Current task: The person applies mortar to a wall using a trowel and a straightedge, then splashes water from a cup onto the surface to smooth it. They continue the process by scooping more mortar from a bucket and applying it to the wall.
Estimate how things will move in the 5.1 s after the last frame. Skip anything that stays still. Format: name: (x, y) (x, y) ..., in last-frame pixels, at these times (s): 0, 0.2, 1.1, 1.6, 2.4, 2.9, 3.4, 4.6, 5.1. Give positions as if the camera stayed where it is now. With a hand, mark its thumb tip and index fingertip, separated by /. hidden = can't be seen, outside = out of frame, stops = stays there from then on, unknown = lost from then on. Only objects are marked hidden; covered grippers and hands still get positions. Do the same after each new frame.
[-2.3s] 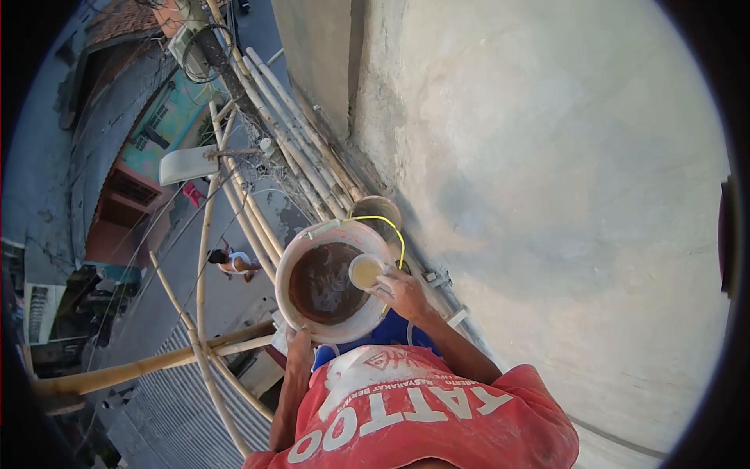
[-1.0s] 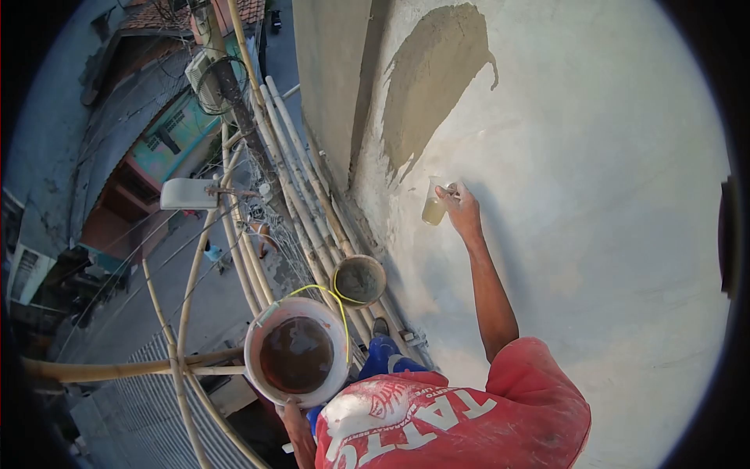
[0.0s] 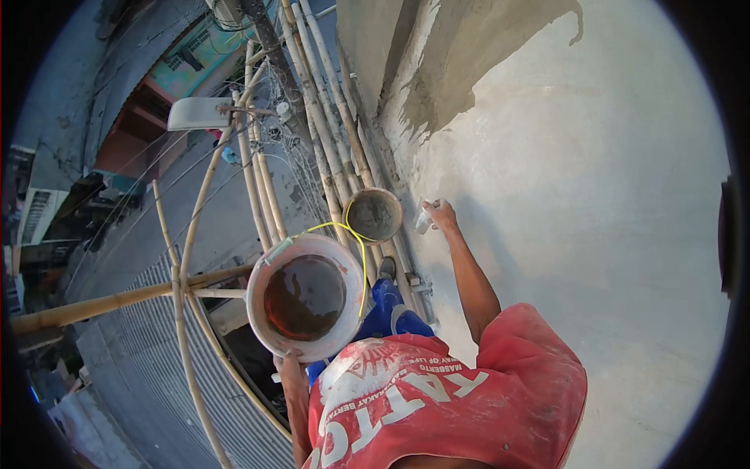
cement-stained orange bucket with yellow handle: (306, 297) (310, 294) (341, 265) (333, 263) (306, 298) (305, 303) (318, 285) (324, 273) (313, 289)
clear plastic cup: (425, 218) (429, 157) (346, 250) (403, 213) (453, 146) (419, 161) (396, 224) (429, 211) (443, 168)
left hand: (297, 351)/(289, 338) (296, 348)/(290, 333) (316, 313)/(309, 293) (312, 311)/(307, 295) (299, 349)/(291, 338) (302, 357)/(293, 345) (301, 334)/(294, 322) (305, 323)/(298, 309) (302, 341)/(294, 327)
right hand: (422, 203)/(432, 206) (430, 144)/(431, 149) (343, 253)/(349, 242) (404, 205)/(409, 202) (451, 142)/(459, 144) (417, 149)/(422, 155) (400, 210)/(404, 210) (429, 202)/(437, 204) (443, 162)/(452, 165)

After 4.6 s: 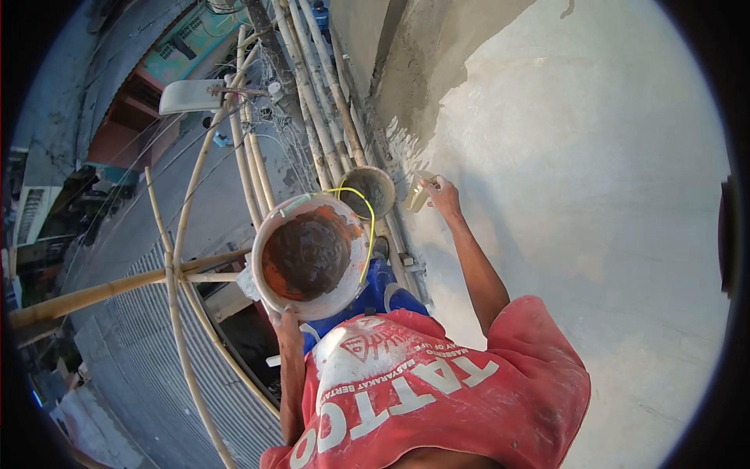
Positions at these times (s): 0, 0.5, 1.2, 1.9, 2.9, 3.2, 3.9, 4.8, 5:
cement-stained orange bucket with yellow handle: (311, 256) (299, 272) (302, 274) (321, 254) hidden hidden hidden (323, 250) (330, 245)
clear plastic cup: (420, 191) (435, 148) (420, 194) (329, 257) hidden hidden hidden (406, 220) (352, 249)
left hand: (291, 307)/(284, 293) (288, 326)/(280, 312) (290, 331)/(280, 316) (292, 303)/(277, 272) unknown
right hand: (419, 182)/(428, 184) (435, 141)/(445, 145) (420, 180)/(425, 186) (324, 248)/(336, 239) unknown

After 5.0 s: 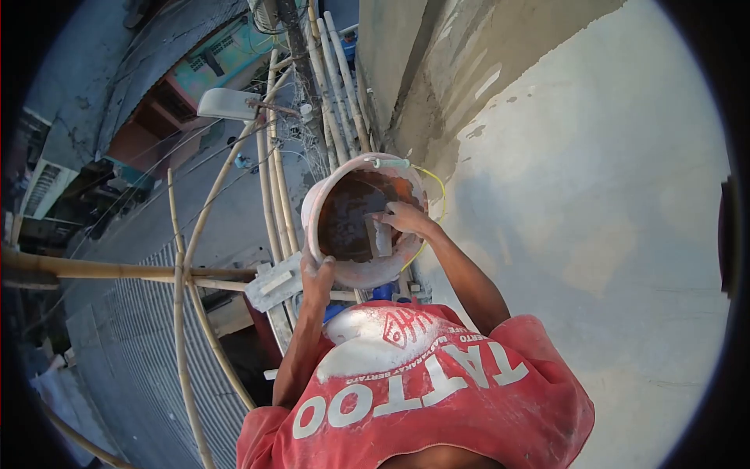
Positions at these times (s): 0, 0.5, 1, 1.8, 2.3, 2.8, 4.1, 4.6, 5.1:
cement-stained orange bucket with yellow handle: (364, 220) (380, 220) (372, 219) (354, 232) (350, 237) (355, 228) hidden (363, 226) (358, 232)
clear plastic cup: (380, 233) (376, 227) outside (514, 76) outside (382, 236) hidden hidden hidden
left hand: (329, 264)/(319, 233) (341, 262)/(336, 233) (336, 258)/(325, 235) (318, 276)/(309, 260) (316, 281)/(307, 260) (325, 269)/(314, 241) unknown
right hand: (374, 214)/(386, 218) (375, 232)/(386, 213) outside (514, 70)/(536, 63) outside (378, 227)/(390, 213) unknown

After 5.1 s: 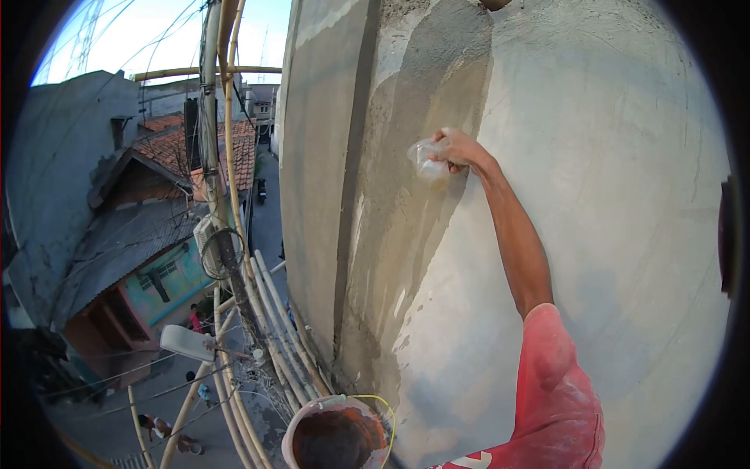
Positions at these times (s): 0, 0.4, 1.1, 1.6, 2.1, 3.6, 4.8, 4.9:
cement-stained orange bucket with yellow handle: (337, 447) (335, 451) (344, 436) (352, 432) (342, 439) (328, 453) (348, 436) (344, 439)
clear plastic cup: (441, 93) (430, 85) (356, 445) (366, 429) (402, 210) (388, 331) (394, 347) (393, 288)

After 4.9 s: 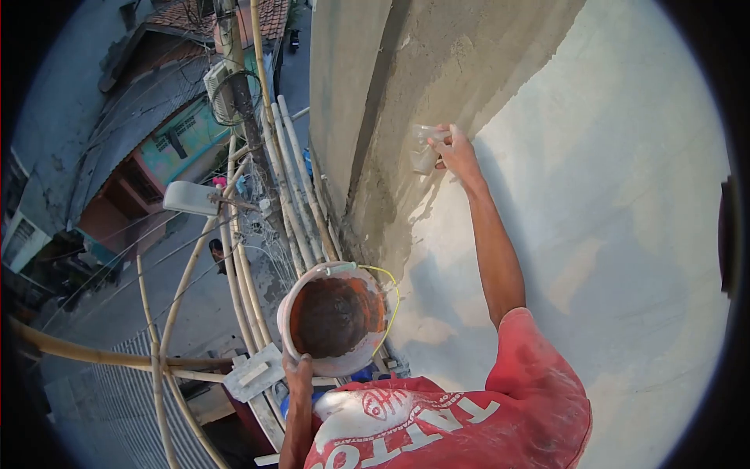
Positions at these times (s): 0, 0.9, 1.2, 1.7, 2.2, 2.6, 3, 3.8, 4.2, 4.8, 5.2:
cement-stained orange bucket with yellow handle: (333, 319) (307, 338) (303, 349) (320, 339) (332, 323) (336, 318) (318, 338) (321, 356) (325, 355) (328, 351) (333, 328)
clear plastic cup: (425, 149) (402, 277) (397, 214) (398, 257) (340, 327) (342, 313) (376, 279) (383, 240) (393, 344) (395, 298) (343, 335)
left hand: (305, 356)/(300, 341) (288, 385)/(280, 369) (293, 393)/(275, 375) (307, 374)/(282, 354) (311, 362)/(292, 328) (313, 356)/(298, 332) (303, 369)/(295, 358) (306, 381)/(295, 373) (306, 376)/(298, 369) (308, 370)/(300, 361) (314, 356)/(304, 337)
right hand: (430, 140)/(437, 131) (404, 271)/(411, 262) (394, 215)/(401, 209) (395, 254)/(406, 242) (332, 320)/(337, 307) (351, 325)/(352, 317) (380, 283)/(386, 280) (382, 251)/(386, 247) (396, 337)/(401, 335) (394, 304)/(400, 302) (347, 330)/(354, 333)

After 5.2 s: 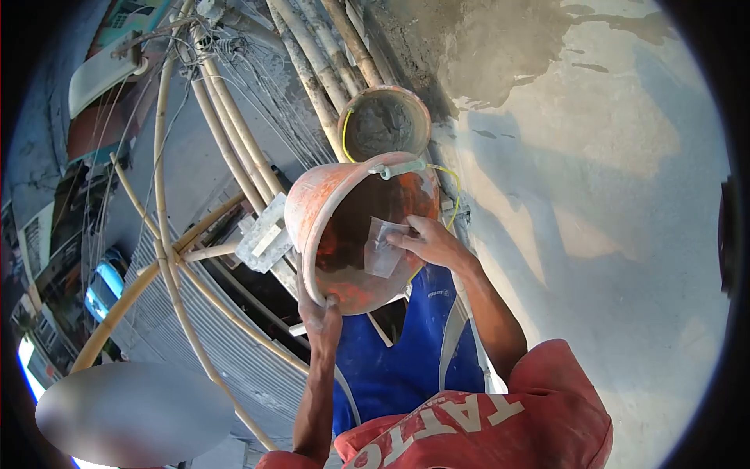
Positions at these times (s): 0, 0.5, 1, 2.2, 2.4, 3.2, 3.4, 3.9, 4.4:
cement-stained orange bucket with yellow handle: (362, 230) (366, 217) (330, 250) (346, 228) (341, 224) (333, 265) (323, 277) (324, 285) (334, 247)
clear plastic cup: (384, 247) (379, 186) (476, 209) (384, 248) (345, 223) (463, 230) (458, 178) (451, 71) (383, 223)
left hand: (329, 304)/(305, 261) (335, 296)/(309, 252) (308, 317)/(290, 290) (321, 299)/(296, 263) (320, 298)/(287, 255) (313, 324)/(299, 303) (307, 335)/(290, 315) (306, 347)/(291, 328) (316, 313)/(290, 285)
right hand: (393, 239)/(406, 238) (389, 213)/(390, 198) (473, 228)/(479, 219) (391, 237)/(398, 237) (347, 209)/(354, 211) (457, 247)/(466, 239) (456, 174)/(467, 174) (447, 68)/(464, 75) (395, 238)/(403, 229)

